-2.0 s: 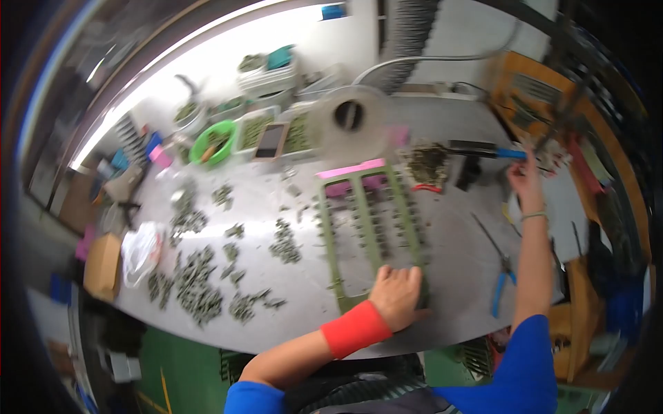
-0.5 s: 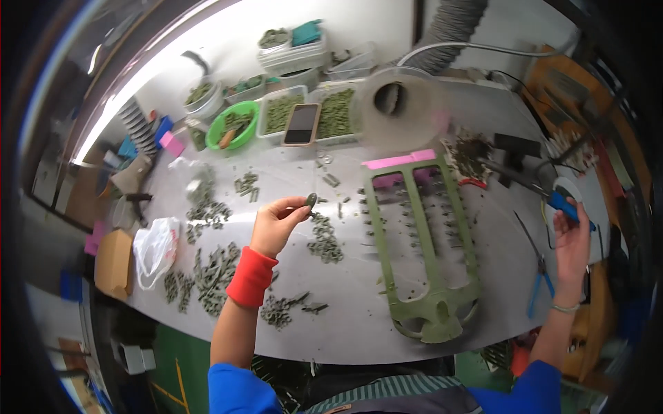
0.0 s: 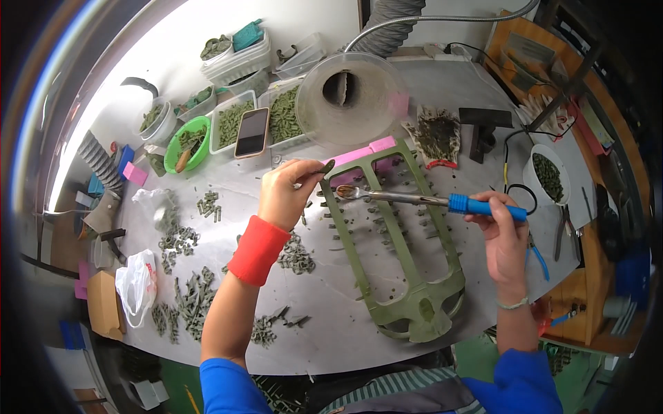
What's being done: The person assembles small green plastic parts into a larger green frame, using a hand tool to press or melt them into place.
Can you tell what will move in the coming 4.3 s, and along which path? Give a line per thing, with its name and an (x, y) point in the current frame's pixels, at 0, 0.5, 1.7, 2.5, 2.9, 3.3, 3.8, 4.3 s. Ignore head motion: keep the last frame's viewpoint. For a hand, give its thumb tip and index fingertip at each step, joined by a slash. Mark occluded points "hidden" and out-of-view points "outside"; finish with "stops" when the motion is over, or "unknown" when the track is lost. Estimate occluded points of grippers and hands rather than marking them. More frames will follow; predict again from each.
blue-handled soldering iron: (440, 202) (414, 193) (435, 213) (428, 206) (419, 200) (436, 212) (439, 221) (446, 225)
green blade-shaped part: hidden hidden (234, 237) (323, 185) (337, 181) (332, 185) stops
left hand: (319, 176)/(319, 167) (322, 180)/(323, 170) (235, 239)/(234, 230) (319, 191)/(319, 178) (330, 192)/(331, 180) (317, 186)/(316, 175) (232, 271)/(228, 255) (230, 272)/(224, 266)
right hand: (498, 201)/(482, 198) (466, 188)/(451, 188) (498, 204)/(483, 202) (483, 202)/(470, 199) (471, 197)/(457, 194) (495, 204)/(481, 202) (505, 210)/(488, 210) (509, 213)/(494, 213)

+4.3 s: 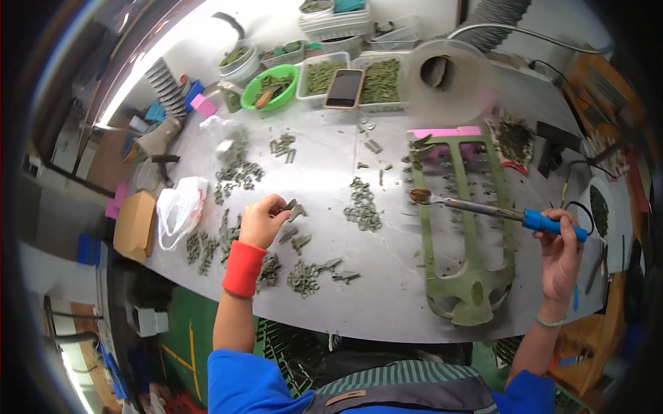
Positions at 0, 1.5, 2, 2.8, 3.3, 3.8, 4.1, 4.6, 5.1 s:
blue-handled soldering iron: (513, 215) (512, 214) (510, 220) (505, 210) (505, 214) (511, 227) (514, 229) (510, 222) (506, 215)
green blade-shaped part: (289, 206) (425, 161) stops
green blade-shaped part: hidden (298, 211) (291, 207) (427, 171) (419, 171) (427, 172) stops
green blade-shaped part: hidden hidden hidden hidden hidden (292, 232) (310, 230) (422, 183) (425, 181)
left hand: (288, 215)/(283, 208) (314, 157)/(310, 152) (300, 210)/(287, 206) (415, 179)/(420, 168) (408, 179)/(412, 169) (292, 238)/(284, 232) (308, 237)/(303, 229) (414, 190)/(419, 178) (415, 189)/(419, 180)
right hand: (567, 219)/(554, 215) (565, 220)/(552, 216) (565, 223)/(553, 221) (554, 218)/(543, 213) (557, 220)/(546, 214) (565, 228)/(553, 226) (568, 231)/(557, 229) (559, 229)/(548, 223) (553, 221)/(541, 216)

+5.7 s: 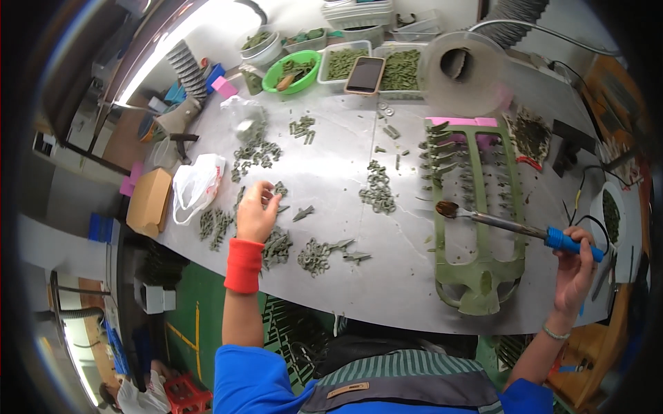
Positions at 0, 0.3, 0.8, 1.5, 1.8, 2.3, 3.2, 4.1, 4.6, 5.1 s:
blue-handled soldering iron: (535, 233) (538, 239) (538, 247) (538, 245) (540, 245) (543, 244) (535, 240) (535, 245) stops
small green ring part: hidden (306, 210) (369, 194) (345, 200) (350, 206) (360, 200) hidden hidden hidden hidden
small green ring part: hidden hidden hidden hidden hidden hidden (273, 254) (305, 252) (308, 256) (310, 261)
left hand: (280, 197)/(273, 190) (304, 215)/(303, 208) (375, 198)/(373, 192) (338, 198)/(341, 194) (345, 207)/(342, 190) (355, 207)/(356, 200) (277, 262)/(271, 252) (300, 257)/(302, 250) (306, 262)/(304, 256) (308, 265)/(304, 259)
right hand: (586, 242)/(575, 237) (590, 248)/(581, 244) (589, 255)/(579, 253) (588, 254)/(579, 250) (590, 256)/(581, 251) (594, 257)/(585, 253) (592, 251)/(581, 245) (590, 256)/(580, 250) stops

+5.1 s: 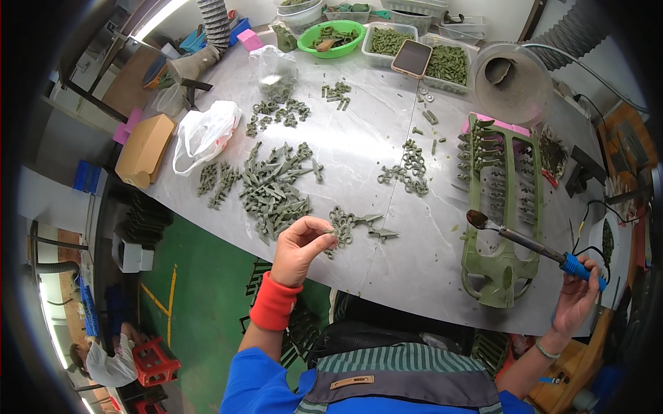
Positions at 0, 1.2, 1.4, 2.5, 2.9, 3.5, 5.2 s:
bunch of green ring parts: (341, 228) (341, 228) (343, 227) (345, 217) (361, 162) (373, 116) (373, 116)
left hand: (331, 238)/(328, 230) (361, 239)/(360, 223) (356, 235)/(355, 227) (342, 217)/(348, 210) (358, 168)/(363, 162) (371, 106)/(366, 98) (319, 154)/(315, 148)

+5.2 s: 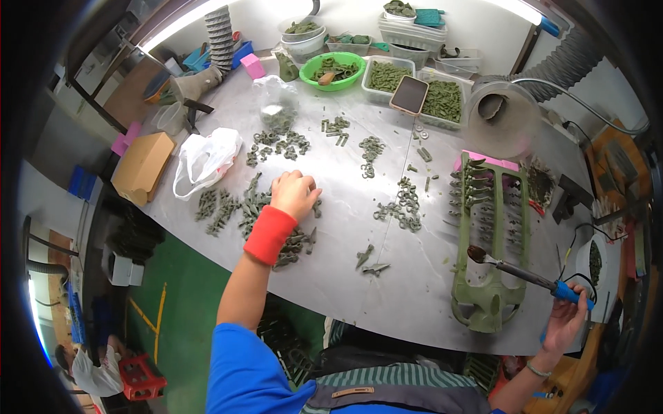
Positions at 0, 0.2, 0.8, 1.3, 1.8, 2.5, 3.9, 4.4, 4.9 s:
small green looped part: hidden (283, 157) (301, 164) (323, 180) (341, 193) (345, 198) (344, 228) (344, 224) (461, 217)
left hand: (314, 189)/(310, 183) (288, 161)/(283, 151) (311, 167)/(312, 162) (325, 182)/(331, 170) (335, 199)/(342, 186) (343, 209)/(343, 196) (342, 231)/(343, 217) (341, 225)/(341, 217) (454, 220)/(457, 212)

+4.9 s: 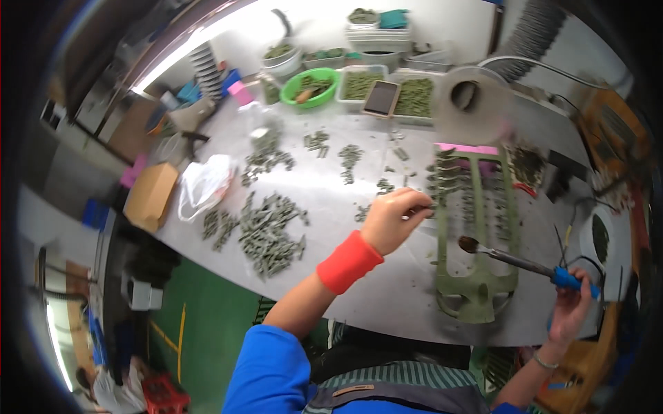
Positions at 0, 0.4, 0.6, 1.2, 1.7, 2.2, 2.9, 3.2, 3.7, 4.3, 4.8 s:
blue-handled soldering iron: (543, 271) (539, 266) (539, 267) (545, 246) (536, 198) (534, 193) (542, 221) (541, 222) (542, 218) (534, 201) (545, 224)
small green looped part: (431, 208) (396, 209) (393, 213) (434, 175) (473, 157) stops
small green looped part: hidden hidden hidden hidden hidden hidden (280, 169) (293, 175) (428, 169) (470, 170) (472, 177)
left hand: (425, 213)/(427, 204) (392, 215)/(392, 206) (389, 219)/(389, 211) (426, 180)/(429, 171) (466, 158)/(469, 151) (468, 159)/(471, 152) (278, 164)/(270, 173) (293, 170)/(289, 168) (423, 171)/(427, 163) (470, 169)/(473, 162) (395, 123)/(395, 117)
right hand: (587, 281)/(579, 277) (583, 274)/(576, 270) (582, 274)/(576, 270) (588, 259)/(579, 255) (571, 212)/(564, 206) (567, 207)/(560, 201) (586, 231)/(578, 227) (586, 233)/(578, 229) (581, 229)/(572, 225) (568, 214)/(561, 209) (587, 233)/(579, 229)

